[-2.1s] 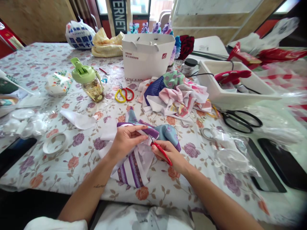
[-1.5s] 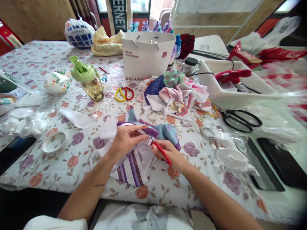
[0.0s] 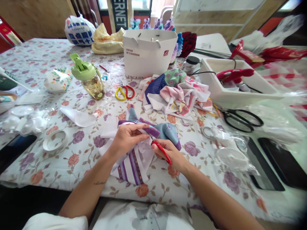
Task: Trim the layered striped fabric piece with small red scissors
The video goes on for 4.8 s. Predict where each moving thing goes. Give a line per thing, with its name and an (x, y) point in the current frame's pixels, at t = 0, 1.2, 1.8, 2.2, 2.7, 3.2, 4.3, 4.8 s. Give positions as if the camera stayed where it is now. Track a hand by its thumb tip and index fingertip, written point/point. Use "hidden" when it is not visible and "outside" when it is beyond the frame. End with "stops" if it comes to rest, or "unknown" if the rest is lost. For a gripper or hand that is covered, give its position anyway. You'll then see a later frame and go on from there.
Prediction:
left hand: (151, 137)/(150, 126) (148, 134)/(148, 126) (147, 135)/(148, 126) (148, 135)/(148, 126) (148, 135)/(148, 125) (149, 135)/(148, 125) (149, 136)/(149, 126) (147, 131)/(147, 124)

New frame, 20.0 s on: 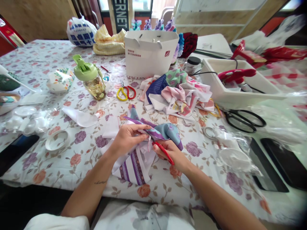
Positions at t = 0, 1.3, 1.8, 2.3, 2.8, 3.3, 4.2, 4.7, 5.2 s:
left hand: (150, 136)/(151, 127) (151, 137)/(152, 127) (151, 137)/(152, 127) (147, 132)/(147, 122) (149, 130)/(147, 124) (148, 130)/(146, 124) (151, 132)/(147, 120) stops

